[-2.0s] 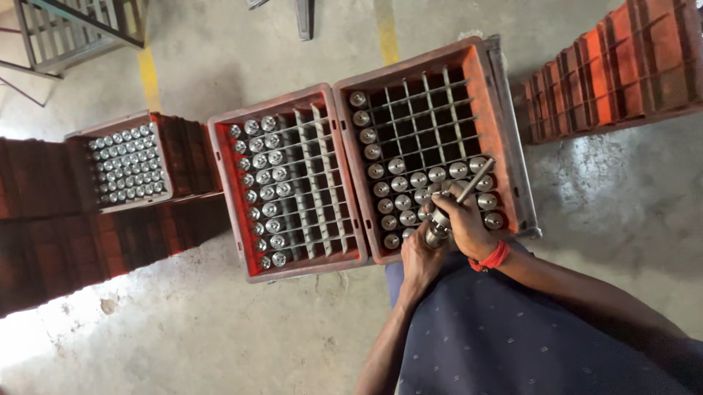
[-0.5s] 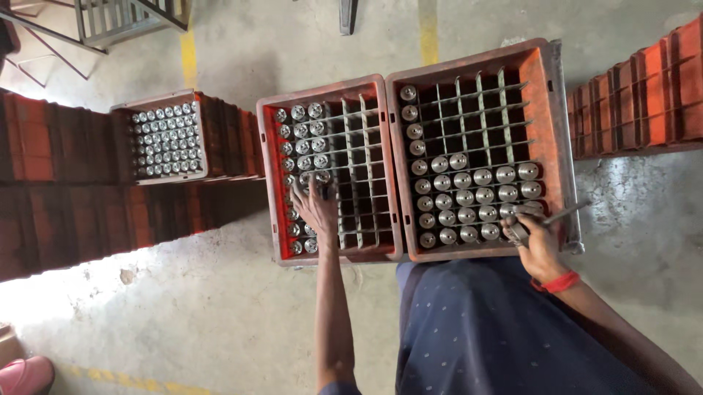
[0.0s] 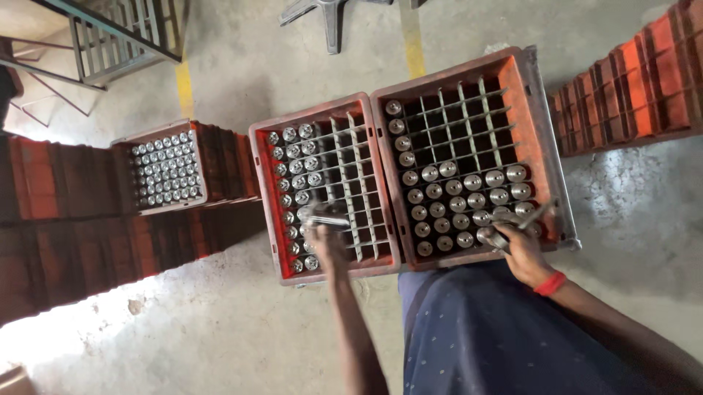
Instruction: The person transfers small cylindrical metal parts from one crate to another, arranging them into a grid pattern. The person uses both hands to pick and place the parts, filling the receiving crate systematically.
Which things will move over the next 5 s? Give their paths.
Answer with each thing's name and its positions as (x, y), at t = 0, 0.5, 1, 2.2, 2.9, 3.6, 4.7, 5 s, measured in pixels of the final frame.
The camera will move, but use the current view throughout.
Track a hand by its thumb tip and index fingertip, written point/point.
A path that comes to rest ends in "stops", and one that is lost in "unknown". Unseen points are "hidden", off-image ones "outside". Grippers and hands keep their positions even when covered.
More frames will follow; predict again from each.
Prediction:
metal gauge with long rod: (510, 229) (504, 216) (530, 206) (523, 224) (513, 222) (539, 223) (505, 226) (502, 216)
shiny steel cylinder: (326, 221) (478, 245) (507, 231) (469, 165) stops
shiny steel cylinder: (311, 245) (311, 245) (311, 245) (301, 259) (487, 243) (492, 160) stops
shiny steel cylinder: (311, 262) (311, 262) (311, 262) (311, 262) (311, 262) (311, 262) (360, 248) (467, 245)
left hand: (326, 222)/(319, 210) (489, 255)/(481, 240) (517, 242)/(505, 223) (305, 263)/(288, 257) (502, 255)/(488, 245) (450, 201)/(449, 192) (371, 235)/(366, 243) (474, 251)/(464, 242)
right hand: (498, 224)/(496, 219) (483, 205)/(480, 203) (515, 198)/(510, 195) (506, 215)/(501, 213) (486, 215)/(481, 213) (541, 206)/(535, 198) (488, 223)/(481, 222) (481, 208)/(477, 209)

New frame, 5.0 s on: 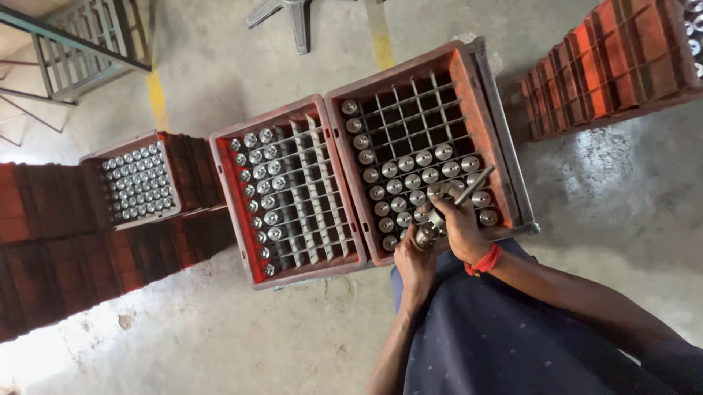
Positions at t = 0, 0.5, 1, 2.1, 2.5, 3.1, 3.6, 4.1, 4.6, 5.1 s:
metal gauge with long rod: (454, 205) (506, 177) (536, 191) (445, 207) (480, 211) (546, 164) (523, 203) (468, 212) (440, 219) (466, 211)
shiny steel cylinder: (425, 235) (456, 203) (464, 145) stops
shiny steel cylinder: (265, 252) (265, 252) (265, 252) (407, 234) (454, 238) (436, 197) (381, 153) stops
shiny steel cylinder: (269, 270) (269, 270) (269, 270) (269, 270) (269, 270) (269, 270) (269, 270) (269, 266) (314, 236) (448, 234)
left hand: (432, 240)/(422, 233) (455, 211)/(444, 194) (426, 195)/(425, 182) (418, 236)/(411, 230) (467, 254)/(464, 239) (445, 200)/(431, 189) (361, 188)/(359, 184) (286, 265)/(265, 261) (333, 233)/(328, 237) (460, 242)/(447, 230)
right hand: (434, 199)/(430, 200) (492, 168)/(487, 161) (517, 208)/(513, 180) (429, 202)/(426, 200) (455, 205)/(451, 204) (524, 158)/(520, 152) (509, 190)/(503, 188) (453, 207)/(452, 208) (430, 233)/(420, 215) (443, 206)/(439, 203)

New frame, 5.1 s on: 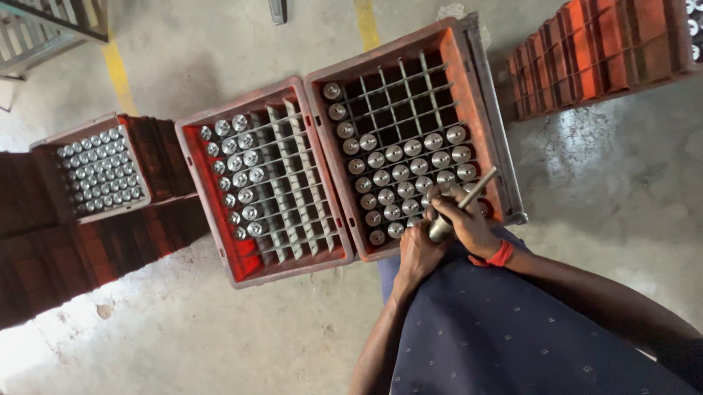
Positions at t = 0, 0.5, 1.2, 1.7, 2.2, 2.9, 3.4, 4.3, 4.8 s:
metal gauge with long rod: (459, 206) (517, 177) (435, 215) (417, 214) (434, 216) (500, 176) (477, 198) (433, 207) (510, 216)
shiny steel cylinder: (439, 229) (382, 138) stops
shiny steel cylinder: (254, 229) (254, 229) (255, 229) (269, 244) (414, 235) (401, 132) (405, 129) stops
shiny steel cylinder: (239, 233) (239, 233) (239, 233) (239, 233) (239, 233) (239, 233) (239, 233) (399, 235) (483, 241)
left hand: (452, 236)/(437, 223) (387, 149)/(390, 125) (265, 234)/(245, 224) (279, 228)/(274, 229) (424, 240)/(412, 223) (406, 143)/(408, 118) (266, 232)/(252, 223) (410, 238)/(399, 230) (502, 250)/(492, 225)
right hand: (435, 201)/(431, 198) (497, 172)/(496, 166) (421, 225)/(417, 213) (413, 231)/(403, 222) (424, 235)/(417, 207) (484, 188)/(487, 192) (461, 214)/(456, 197) (424, 229)/(419, 207) (508, 241)/(493, 210)

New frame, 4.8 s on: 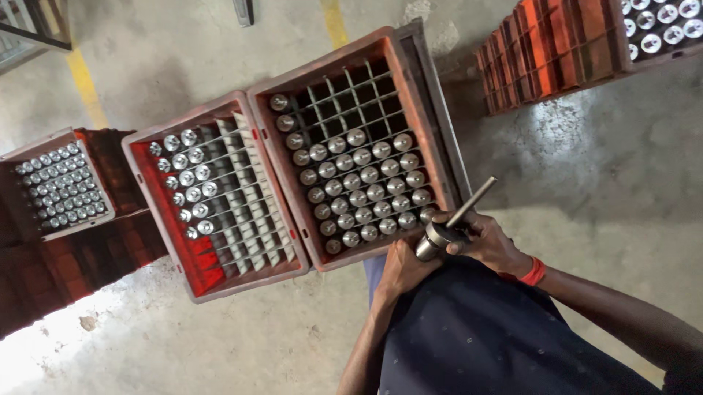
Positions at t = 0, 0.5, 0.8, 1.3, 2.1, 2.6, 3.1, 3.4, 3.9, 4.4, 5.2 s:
metal gauge with long rod: (450, 224) (474, 201) (482, 179) (411, 211) (357, 216) (377, 221) (464, 170) (440, 191) (397, 203) (366, 216) (435, 181)
shiny steel cylinder: (427, 248) (433, 232) (371, 141) (371, 131) stops
shiny steel cylinder: (205, 227) (205, 227) (205, 227) (205, 227) (262, 233) (363, 230) (376, 148) (391, 123) stops
shiny steel cylinder: (192, 233) (192, 233) (192, 233) (192, 233) (192, 233) (192, 233) (192, 233) (192, 233) (189, 233) (260, 246) (340, 187)
left hand: (443, 258)/(435, 233) (450, 242)/(431, 216) (377, 152)/(368, 127) (248, 223)/(237, 216) (267, 222)/(269, 222) (367, 233)/(358, 225) (379, 160)/(369, 132) (352, 169)/(350, 158) (199, 234)/(180, 229) (266, 239)/(259, 237) (342, 190)/(333, 170)
right hand: (447, 249)/(435, 218) (470, 219)/(463, 199) (471, 191)/(474, 174) (412, 221)/(415, 220) (352, 233)/(352, 229) (366, 245)/(364, 214) (447, 179)/(449, 177) (429, 203)/(429, 192) (389, 221)/(387, 214) (359, 232)/(360, 222) (421, 198)/(421, 182)

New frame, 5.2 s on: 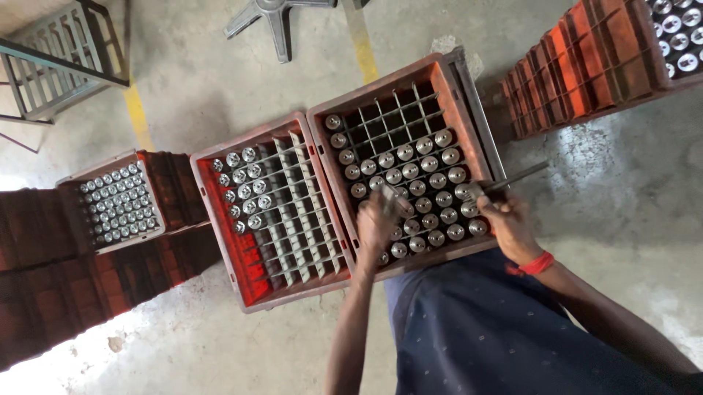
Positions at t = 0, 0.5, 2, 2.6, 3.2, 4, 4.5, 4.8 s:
metal gauge with long rod: (492, 189) (482, 215) (443, 228) (482, 209) (441, 225) (417, 240) (490, 188) (485, 206)
shiny steel cylinder: (393, 199) (360, 151) stops
shiny steel cylinder: (255, 222) (255, 222) (429, 249) (357, 134) stops
shiny steel cylinder: (239, 227) (239, 227) (239, 227) (239, 227) (238, 230) (406, 256) (365, 161) (345, 117)
left hand: (395, 201)/(386, 182) (344, 195)/(337, 184) (439, 258)/(430, 241) (348, 164)/(350, 143) (249, 229)/(231, 226) (418, 262)/(407, 250) (372, 169)/(359, 147) (348, 149)/(346, 120)
right hand: (480, 205)/(478, 191) (472, 228)/(474, 228) (445, 246)/(435, 225) (469, 222)/(468, 217) (436, 239)/(432, 230) (412, 261)/(406, 237) (474, 203)/(476, 201) (477, 222)/(476, 211)

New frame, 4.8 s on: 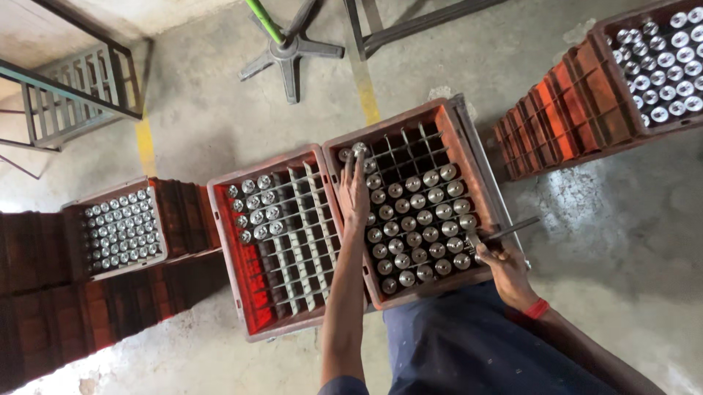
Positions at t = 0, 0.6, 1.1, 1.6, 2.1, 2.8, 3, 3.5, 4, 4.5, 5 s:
metal gauge with long rod: (491, 236) (462, 255) (425, 256) (439, 269) (495, 223) (460, 253) (459, 259) (419, 257) (471, 228) (489, 238) (466, 249)
shiny steel cylinder: (276, 227) (278, 228) (338, 266) (427, 286) (387, 178) stops
shiny steel cylinder: (260, 232) (260, 232) (260, 232) (260, 232) (260, 232) (260, 235) (250, 259) (400, 277) (426, 254) (383, 162) (383, 162)
left hand: (361, 179)/(361, 153) (288, 228)/(271, 224) (351, 261)/(345, 263) (441, 293)/(432, 276) (389, 187)/(390, 167) (271, 235)/(257, 231) (256, 261)/(238, 258) (408, 283)/(397, 270) (433, 259)/(420, 237) (367, 185)/(368, 167) (253, 235)/(236, 234)
right hand: (484, 251)/(482, 241) (453, 266)/(453, 264) (421, 274)/(417, 259) (439, 289)/(430, 266) (485, 237)/(483, 232) (449, 264)/(460, 271) (447, 270)/(445, 264) (415, 273)/(412, 253) (466, 244)/(466, 235) (482, 253)/(483, 245) (460, 263)/(458, 256)

